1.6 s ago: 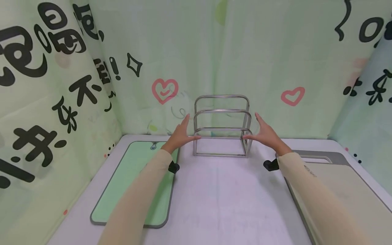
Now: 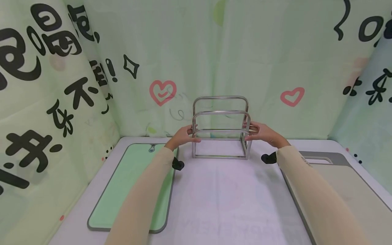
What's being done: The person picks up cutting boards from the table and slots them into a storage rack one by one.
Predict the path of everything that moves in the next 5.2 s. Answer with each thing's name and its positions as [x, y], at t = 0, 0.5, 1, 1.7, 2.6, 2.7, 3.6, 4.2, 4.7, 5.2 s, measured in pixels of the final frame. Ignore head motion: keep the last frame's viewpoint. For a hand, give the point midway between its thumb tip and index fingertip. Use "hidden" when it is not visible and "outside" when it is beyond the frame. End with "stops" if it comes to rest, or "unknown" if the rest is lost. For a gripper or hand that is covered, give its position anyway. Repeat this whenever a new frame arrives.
metal wire storage rack: [221, 127] [221, 128] [221, 127] [223, 129] [225, 132] [226, 132] [226, 135] [227, 136] stops
left hand: [204, 133] [203, 130] [203, 130] [204, 132] [207, 135] [207, 136] [207, 138] [208, 140] [207, 141] [204, 139]
right hand: [250, 130] [250, 130] [250, 129] [253, 130] [256, 133] [256, 133] [257, 135] stops

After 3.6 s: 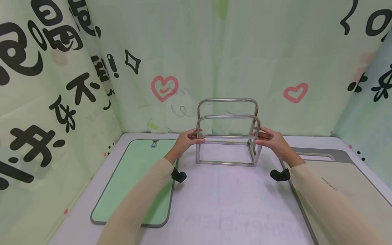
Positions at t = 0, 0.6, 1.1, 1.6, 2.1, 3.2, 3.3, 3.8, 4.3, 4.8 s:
left hand: [209, 135] [210, 137] [209, 138] [206, 136] [202, 123] [176, 125] [173, 126] [158, 133] [142, 139] [132, 145]
right hand: [260, 132] [261, 134] [261, 135] [262, 133] [262, 118] [226, 108] [220, 110] [194, 127] [182, 141] [182, 151]

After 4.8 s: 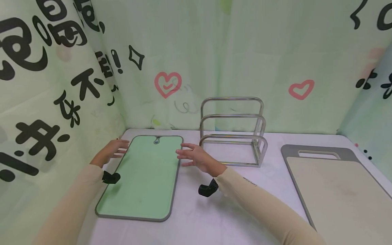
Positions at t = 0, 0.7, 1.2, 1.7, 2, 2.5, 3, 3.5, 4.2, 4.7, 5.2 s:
green cutting board with gray rim: [144, 176] [144, 176] [144, 175] [144, 176] [144, 175] [142, 173] [142, 172] [143, 172] [144, 160] [142, 144] [141, 131]
left hand: [135, 142] [130, 152] [132, 155] [133, 155] [132, 154] [131, 152] [125, 152] [127, 155] [126, 144] [117, 133] [113, 124]
right hand: [185, 148] [186, 156] [183, 156] [183, 156] [182, 155] [182, 156] [182, 157] [182, 158] [181, 146] [181, 133] [181, 124]

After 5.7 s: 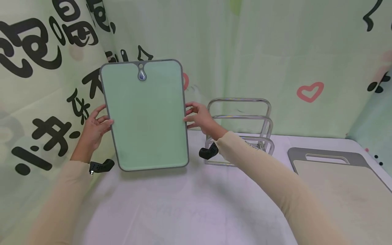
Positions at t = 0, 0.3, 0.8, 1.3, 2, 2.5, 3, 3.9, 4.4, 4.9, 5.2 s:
green cutting board with gray rim: [148, 116] [149, 109] [153, 99] [161, 95] [175, 92] [183, 92] [189, 93] [202, 95] [210, 96] [218, 96] [224, 95]
left hand: [119, 113] [119, 107] [124, 101] [133, 98] [149, 96] [157, 96] [163, 97] [176, 99] [182, 99] [190, 98] [195, 98]
right hand: [188, 113] [191, 107] [196, 99] [203, 96] [216, 93] [222, 94] [229, 95] [241, 98] [248, 99] [258, 98] [263, 97]

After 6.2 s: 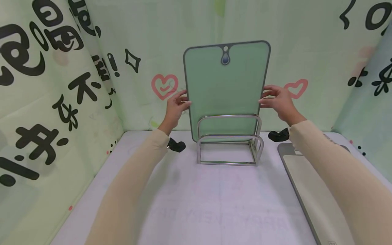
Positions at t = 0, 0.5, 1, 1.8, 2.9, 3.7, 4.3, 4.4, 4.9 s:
left hand: [195, 97] [199, 96] [200, 97] [200, 97] [201, 96] [200, 98] [194, 101] [194, 103] [202, 115]
right hand: [263, 95] [267, 95] [269, 95] [269, 98] [266, 98] [266, 99] [271, 103] [271, 105] [277, 117]

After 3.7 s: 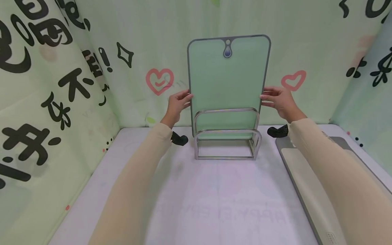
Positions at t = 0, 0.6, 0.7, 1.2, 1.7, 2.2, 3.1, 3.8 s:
left hand: [197, 93] [191, 97] [191, 98] [199, 111] [222, 129] [238, 140] [266, 158] [277, 166]
right hand: [264, 92] [269, 97] [269, 99] [275, 111] [286, 121] [299, 132] [318, 146] [333, 154]

